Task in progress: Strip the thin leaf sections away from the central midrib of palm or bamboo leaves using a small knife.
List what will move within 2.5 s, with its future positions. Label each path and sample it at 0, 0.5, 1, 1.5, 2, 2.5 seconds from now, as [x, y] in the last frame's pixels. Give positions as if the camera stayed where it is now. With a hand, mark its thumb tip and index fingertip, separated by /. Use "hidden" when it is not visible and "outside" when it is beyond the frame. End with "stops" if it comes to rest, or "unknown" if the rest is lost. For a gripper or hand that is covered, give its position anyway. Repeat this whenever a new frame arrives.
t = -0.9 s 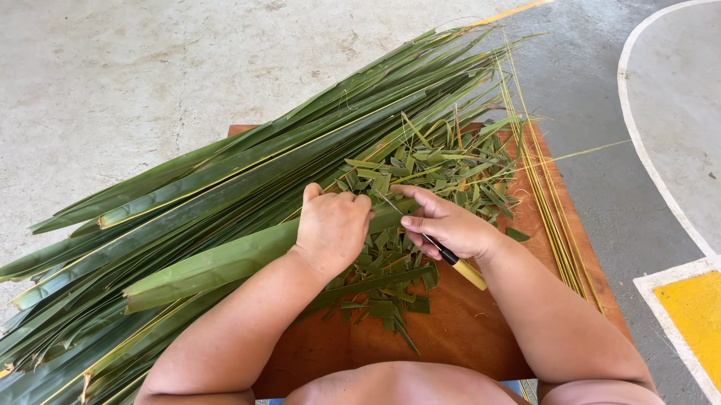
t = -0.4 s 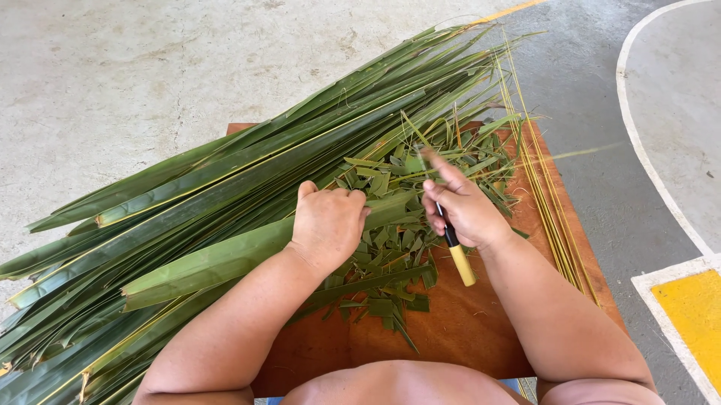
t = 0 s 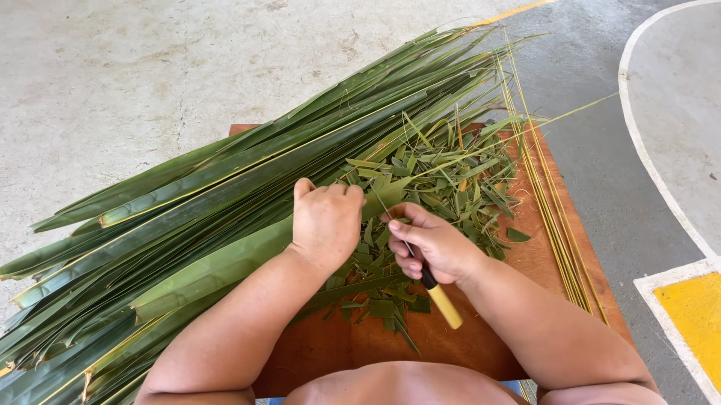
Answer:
small knife with black and yellow handle: [428, 278] [423, 267] [423, 193] [454, 240] [409, 234] [440, 247]
partly stripped green palm leaf: [276, 242] [286, 250] [283, 242] [275, 227] [293, 233] [287, 229]
left hand: [359, 201]/[353, 208] [367, 217]/[367, 218] [353, 214]/[359, 212] [348, 189]/[337, 192] [362, 191]/[352, 186] [357, 187]/[347, 186]
right hand: [392, 222]/[387, 221] [387, 217]/[388, 219] [415, 195]/[427, 186] [431, 186]/[424, 173] [386, 222]/[388, 204] [419, 195]/[407, 179]

